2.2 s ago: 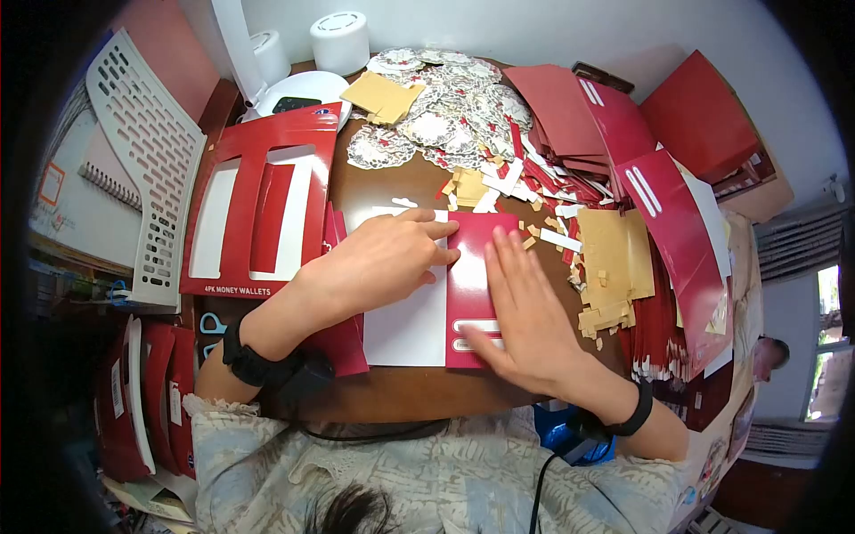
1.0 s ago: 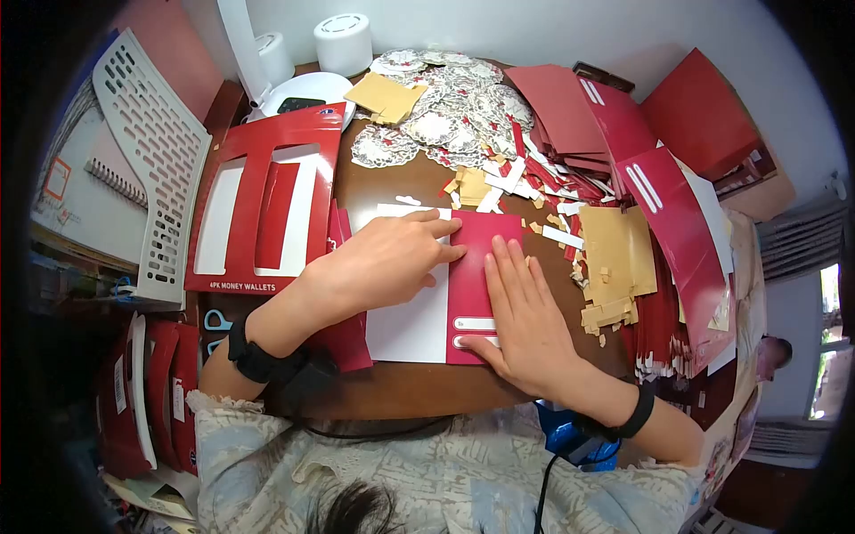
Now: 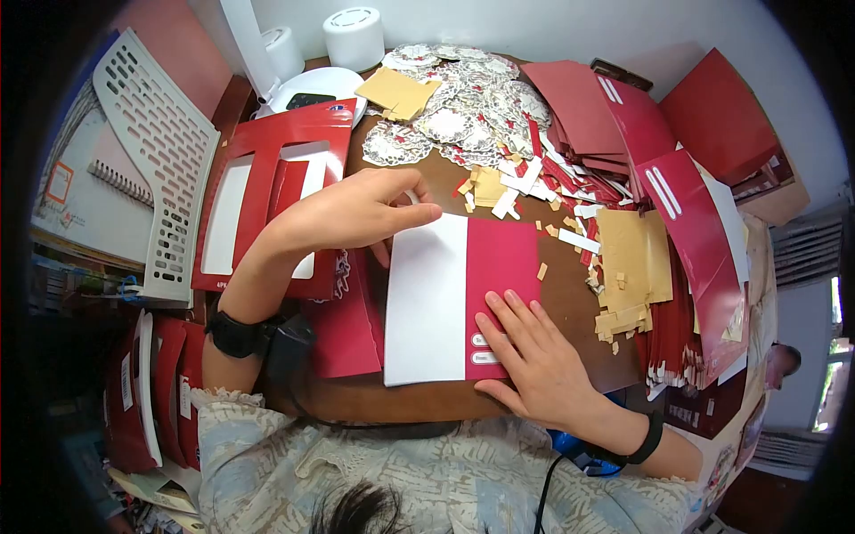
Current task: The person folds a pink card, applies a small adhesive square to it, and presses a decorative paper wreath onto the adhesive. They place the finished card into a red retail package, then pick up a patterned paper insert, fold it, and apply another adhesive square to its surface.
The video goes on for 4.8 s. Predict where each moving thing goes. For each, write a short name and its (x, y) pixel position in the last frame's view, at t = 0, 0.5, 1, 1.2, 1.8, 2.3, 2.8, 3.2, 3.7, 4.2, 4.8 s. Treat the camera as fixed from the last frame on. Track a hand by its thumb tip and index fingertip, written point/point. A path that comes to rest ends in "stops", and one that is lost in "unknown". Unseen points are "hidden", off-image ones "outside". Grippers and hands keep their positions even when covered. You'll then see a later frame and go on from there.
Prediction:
pink folded card: (465, 299) (498, 303) (507, 299) (503, 299) (500, 298) (502, 300) (503, 298) (506, 298) (504, 299) (506, 298) (471, 200)
left hand: (428, 215)/(419, 204) (452, 345)/(513, 258) (470, 343)/(508, 267) (473, 347)/(505, 278) (468, 349)/(484, 264) (462, 351)/(468, 261) (452, 348)/(460, 260) (453, 350)/(461, 260) (454, 353)/(458, 261) (458, 353)/(464, 261) (450, 206)/(449, 148)
right hand: (478, 385)/(480, 316) (485, 381)/(483, 327) (554, 316)/(547, 262) (538, 318)/(529, 274) (483, 293)/(493, 233) (473, 305)/(483, 239) (456, 333)/(476, 255) (464, 322)/(487, 239) (498, 319)/(517, 238) (537, 315)/(549, 265) (515, 276)/(513, 234)

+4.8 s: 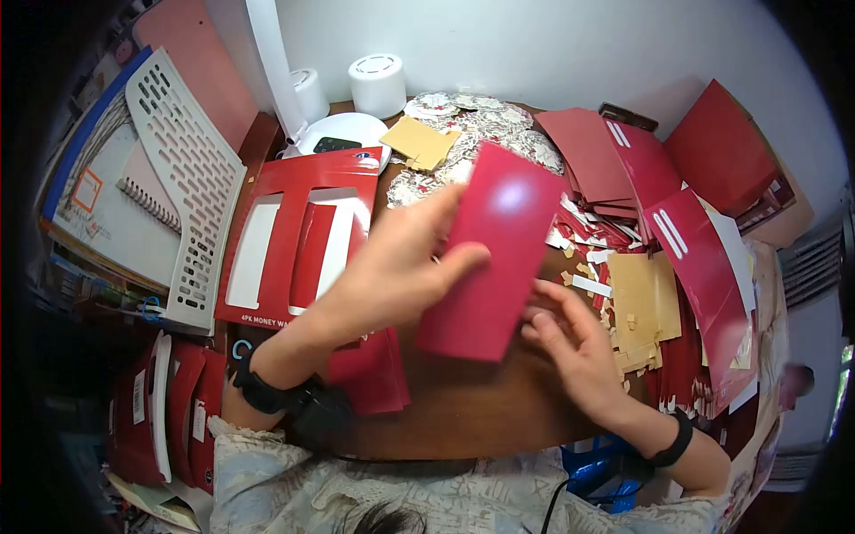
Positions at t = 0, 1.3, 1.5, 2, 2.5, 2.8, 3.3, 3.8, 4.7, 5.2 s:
pink folded card: (492, 251) (455, 194) (495, 224) (550, 322) (520, 381) (520, 381) (515, 381) (521, 381) stops
small white adhesive square: hidden hidden hidden hidden hidden hidden hidden hidden (608, 312) (558, 362)
left hand: (474, 257)/(472, 201) (438, 188)/(431, 128) (474, 237)/(479, 185) (523, 324)/(525, 288) (489, 409)/(519, 369) (484, 412)/(511, 375) (477, 411)/(500, 371) (475, 418)/(487, 372) (476, 399)/(485, 376) (526, 374)/(518, 360)
right hand: (531, 321)/(529, 282) (487, 403)/(486, 332) (551, 311)/(564, 254) (579, 318)/(572, 287) (535, 353)/(533, 318) (544, 356)/(556, 303) (495, 418)/(521, 339) (545, 397)/(553, 342) (605, 331)/(612, 304) (564, 372)/(566, 351)

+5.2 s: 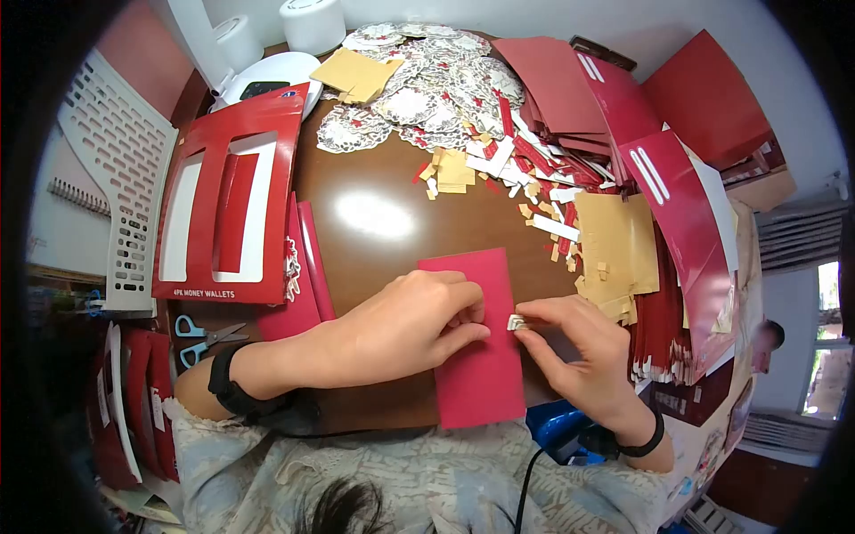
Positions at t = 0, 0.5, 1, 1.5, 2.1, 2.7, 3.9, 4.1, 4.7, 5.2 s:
small white adhesive square: (514, 322) (487, 324) (484, 331) (483, 331) (486, 334) (490, 326) (488, 322) (489, 324) (489, 329) (487, 333)
left hand: (477, 335)/(467, 317) (473, 327)/(469, 316) (470, 336)/(466, 325) (474, 339)/(467, 329) (468, 341)/(463, 335) (476, 334)/(471, 327) (470, 323)/(462, 320) (473, 325)/(467, 323) stops
right hand: (522, 332)/(524, 309) (497, 339)/(497, 319) (495, 341)/(495, 326) (493, 343)/(493, 328) (493, 342)/(493, 327) (499, 333)/(498, 321) (533, 314)/(539, 293) (564, 284)/(559, 269) (572, 275)/(567, 261) (493, 342)/(499, 329)

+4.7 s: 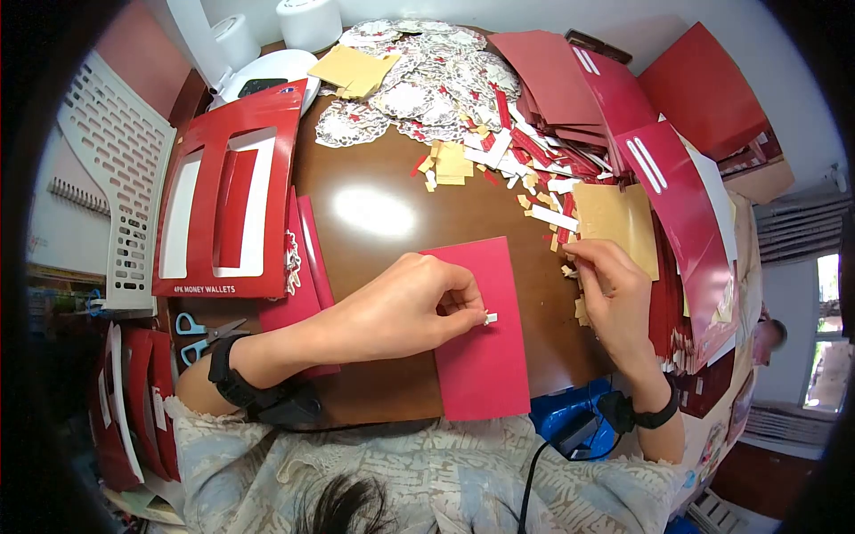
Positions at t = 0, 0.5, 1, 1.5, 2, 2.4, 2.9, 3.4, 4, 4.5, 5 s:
small white adhesive square: (490, 318) (488, 322) (487, 326) (487, 324) (486, 326) (489, 323) (490, 322) (516, 319) (519, 332) (516, 340) (515, 341)
left hand: (478, 318)/(469, 315) (474, 319)/(468, 315) (477, 327)/(474, 321) (477, 323)/(475, 317) (477, 325)/(475, 319) (479, 323)/(473, 319) (481, 324)/(472, 318) (494, 321)/(465, 322) (491, 329)/(467, 322) (490, 335)/(468, 326) (490, 338)/(468, 326)
right hand: (572, 264)/(566, 250) (495, 331)/(500, 317) (584, 285)/(587, 272) (581, 288)/(584, 281) (581, 287)/(583, 283) (579, 289)/(586, 283) (596, 282)/(596, 272) (521, 333)/(525, 312) (518, 342)/(520, 320) (521, 340)/(524, 330) (529, 330)/(534, 323)

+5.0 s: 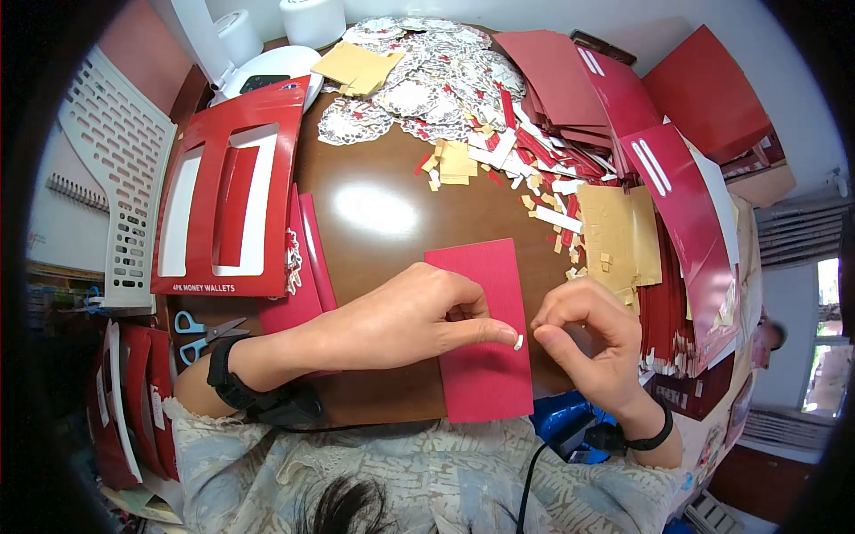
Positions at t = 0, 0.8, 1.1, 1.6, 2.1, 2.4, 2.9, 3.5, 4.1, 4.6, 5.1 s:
small white adhesive square: (518, 343) (524, 316) (523, 316) (524, 313) (525, 316) (528, 319) (536, 280) (470, 280) (456, 275) stops
left hand: (493, 340)/(471, 327) (499, 319)/(469, 321) (500, 318)/(468, 321) (500, 318)/(462, 324) (501, 317)/(460, 325) (503, 319)/(458, 326) (480, 374)/(481, 341) (447, 394)/(455, 362) stops
right hand: (534, 332)/(538, 325) (579, 273)/(586, 266) (575, 278)/(579, 264) (536, 327)/(541, 318) (532, 323)/(545, 322) (533, 321)/(545, 317) (542, 294)/(544, 272) (495, 299)/(486, 281) (486, 298)/(479, 274) stops

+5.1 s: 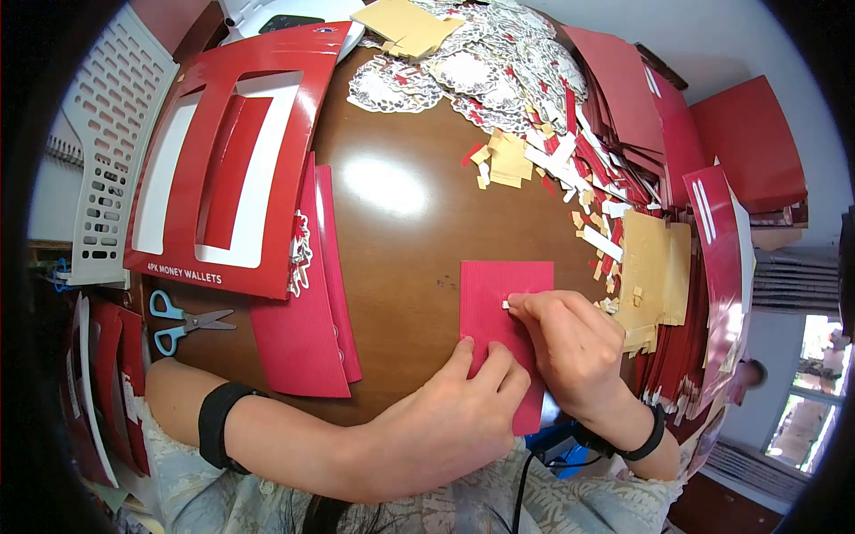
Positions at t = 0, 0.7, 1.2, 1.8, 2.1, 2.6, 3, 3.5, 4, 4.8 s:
decorative paper wreath: hidden hidden (493, 104) (493, 104) (493, 104) (493, 104) (493, 104) (474, 86) (488, 102) (631, 324)
left hand: (471, 427)/(476, 389) (469, 426)/(475, 388) (468, 426)/(477, 390) (466, 423)/(475, 387) (472, 422)/(497, 381) (465, 419)/(496, 368) (466, 412)/(490, 371) (465, 415)/(491, 368) (463, 416)/(485, 371) (523, 303)/(563, 264)
right hand: (524, 333)/(523, 298) (524, 328)/(522, 300) (535, 330)/(533, 298) (526, 375)/(525, 351) (543, 353)/(551, 333) (583, 231)/(595, 209) (522, 137)/(520, 91) (478, 115)/(475, 89) (511, 123)/(508, 115) (668, 339)/(685, 280)

